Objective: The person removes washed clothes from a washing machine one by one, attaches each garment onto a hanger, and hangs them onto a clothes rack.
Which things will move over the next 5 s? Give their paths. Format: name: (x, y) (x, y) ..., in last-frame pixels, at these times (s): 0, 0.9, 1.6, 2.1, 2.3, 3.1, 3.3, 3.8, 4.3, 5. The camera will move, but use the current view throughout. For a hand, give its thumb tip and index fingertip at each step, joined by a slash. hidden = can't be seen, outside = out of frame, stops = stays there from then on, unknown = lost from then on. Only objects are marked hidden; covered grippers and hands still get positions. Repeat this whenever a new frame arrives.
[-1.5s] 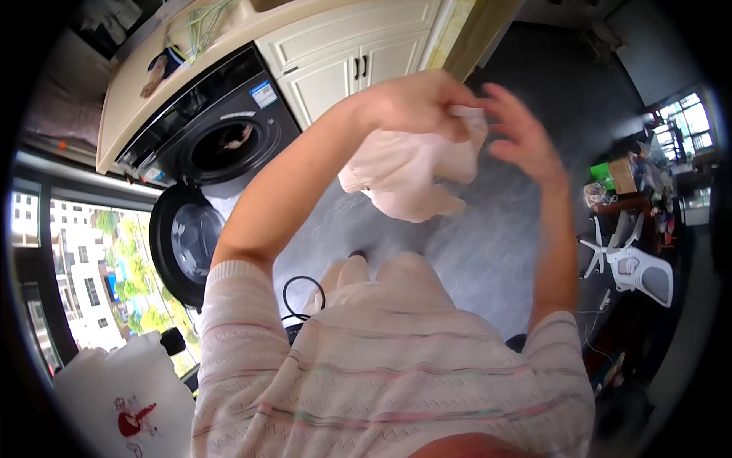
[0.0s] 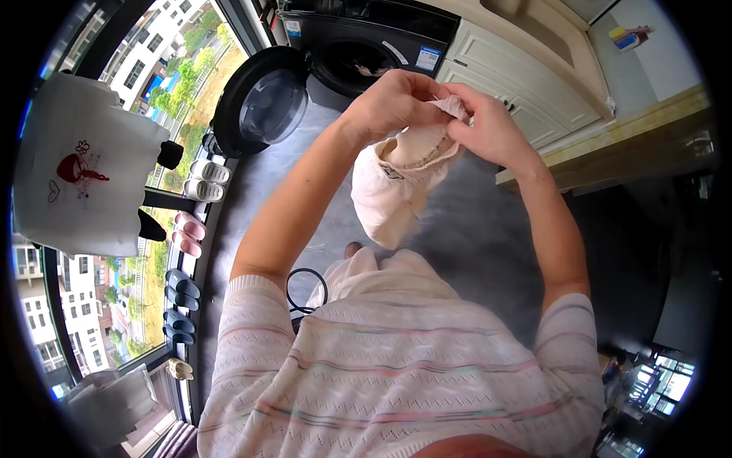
cream shorts: (400, 177) (304, 135) (317, 254) (369, 122) (377, 80) (298, 52) (261, 48) (239, 61) (217, 148) (215, 184)
green wire hanger: outside outside outside outside outside outside outside outside (148, 98) (154, 174)
left hand: (444, 114)/(452, 101) (136, 165)/(138, 152) (234, 337)/(238, 319) (304, 159)/(304, 160) (332, 103)/(329, 104) (250, 40)/(246, 53) (221, 24)/(221, 32) (189, 34)/(181, 45) (97, 245)/(99, 238) (146, 254)/(144, 242)
right hand: (447, 122)/(440, 96) (385, 7)/(371, 12) (330, 126)/(324, 131) outside outside outside outside outside (164, 26)/(184, 39) (126, 150)/(143, 144)

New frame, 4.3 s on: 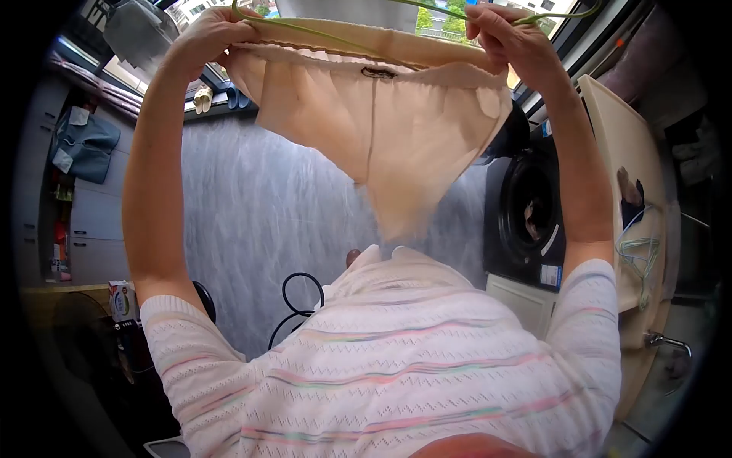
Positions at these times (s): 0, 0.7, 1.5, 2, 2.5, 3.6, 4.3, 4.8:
cream shorts: (375, 120) (342, 128) (307, 93) (284, 62) (268, 78) (303, 16) (209, 48) (165, 42)
green wire hanger: (406, 23) (331, 60) (300, 19) outside outside hidden hidden hidden
left hand: (253, 28)/(264, 24) (264, 80)/(276, 71) (207, 25)/(215, 20) (164, 34)/(173, 33) (150, 33)/(160, 28) (212, 108)/(213, 108) (150, 143)/(155, 143) (138, 163)/(142, 165)
right hand: (477, 10)/(474, 38) (341, 26)/(358, 39) outside outside outside unknown

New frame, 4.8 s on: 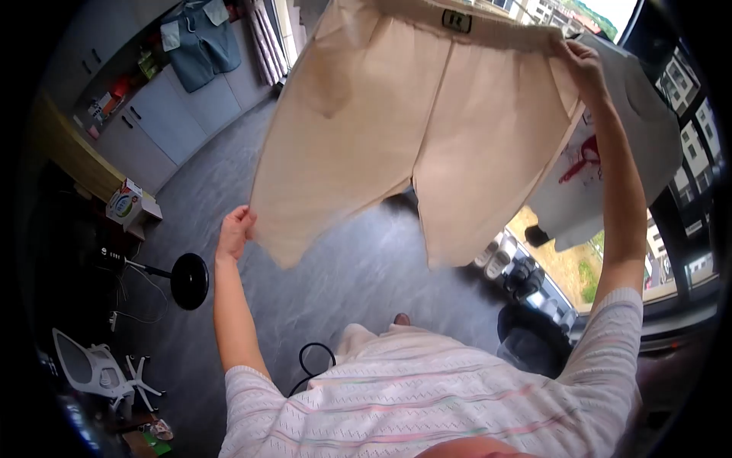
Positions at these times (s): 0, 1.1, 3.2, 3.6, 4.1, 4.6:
cream shorts: (417, 126) (316, 29) hidden (349, 32) (349, 44) (347, 41)
left hand: (254, 211)/(256, 214) (232, 72)/(234, 72) unknown
right hand: (554, 41)/(548, 46) outside unknown

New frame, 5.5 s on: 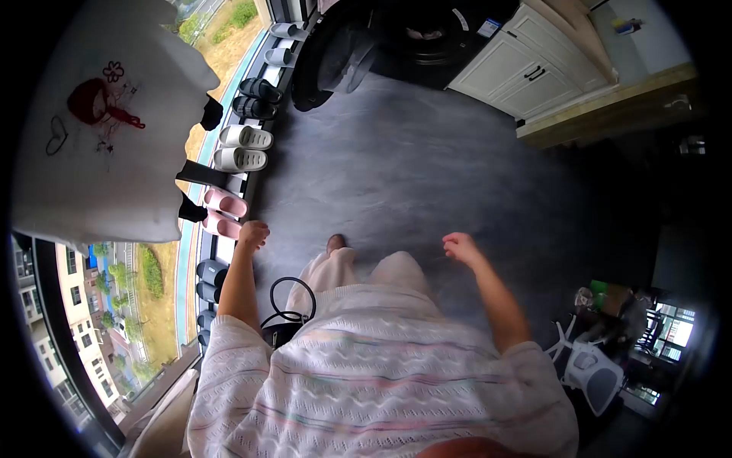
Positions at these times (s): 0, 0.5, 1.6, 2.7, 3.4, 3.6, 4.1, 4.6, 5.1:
blue shirt: hidden hidden hidden (407, 34) (459, 16) (493, 12) (535, 1) (562, 54) (593, 113)
left hand: (267, 232)/(268, 229) (383, 134)/(381, 133) (435, 121)/(433, 121) (429, 117)/(427, 118) (458, 33)/(456, 21) (478, 14)/(470, 7) outside (555, 0)/outside (563, 114)/(549, 105)
right hand: (445, 245)/(442, 243) (501, 149)/(498, 150) (420, 28)/(417, 28) (422, 38)/(420, 41) (494, 20)/(484, 18) (523, 26)/(513, 17) (581, 40)/(575, 36) (614, 44)/(606, 34) (648, 93)/(644, 81)

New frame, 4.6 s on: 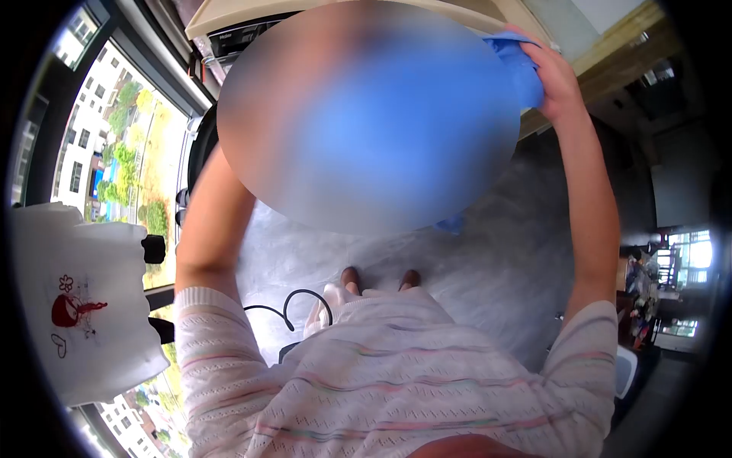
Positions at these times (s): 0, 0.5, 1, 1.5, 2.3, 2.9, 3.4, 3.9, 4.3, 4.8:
blue shirt: (417, 126) (505, 173) (541, 225) (659, 244) (688, 260) (650, 224) (512, 276) (534, 260) (581, 232) (540, 262)
left hand: (371, 39)/(362, 25) (469, 175)/(450, 165) (494, 216)/(491, 197) (651, 195)/(655, 161) (601, 225)/(596, 205) (582, 200)/(576, 185) (543, 196)/(538, 193) (533, 170)/(531, 166) (570, 168)/(563, 163) (543, 169)/(548, 163)
right hand: (521, 45)/(505, 30) (598, 114)/(589, 92) (611, 232)/(610, 232) (690, 274)/(693, 266) (614, 307)/(615, 305) (660, 253)/(661, 252) (593, 274)/(590, 268) (605, 272)/(602, 268) (630, 283)/(637, 275) (618, 284)/(618, 277)

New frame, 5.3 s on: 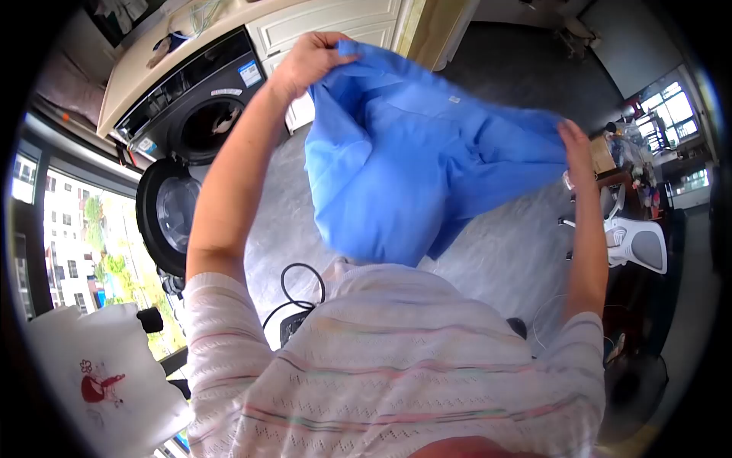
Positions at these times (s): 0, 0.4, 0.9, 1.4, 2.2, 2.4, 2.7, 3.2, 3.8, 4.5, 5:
blue shirt: (412, 155) (411, 131) (415, 146) (369, 156) (187, 126) (174, 109) (166, 108) (177, 171) (232, 311) (253, 401) (283, 418)
light blue wire hanger: hidden hidden hidden hidden (183, 24) (183, 24) (183, 24) (191, 11) (73, 219) (234, 386) (251, 416)
left hand: (363, 51)/(365, 50) (361, 67)/(358, 60) (325, 62)/(329, 68) (265, 145)/(269, 129) (197, 165)/(200, 159) (159, 139)/(163, 139) (160, 115)/(160, 114) (157, 162)/(158, 162) (187, 304)/(186, 302) (213, 409)/(210, 406) (232, 446)/(233, 446)
right hand: (558, 124)/(552, 120) (522, 102)/(517, 103) (533, 117)/(528, 122) (465, 112)/(448, 98) (168, 70)/(168, 75) (180, 53)/(182, 57) (196, 16)/(205, 16) (180, 4)/(181, 7) (63, 174)/(64, 189) (201, 379)/(208, 378) (228, 416)/(234, 417)

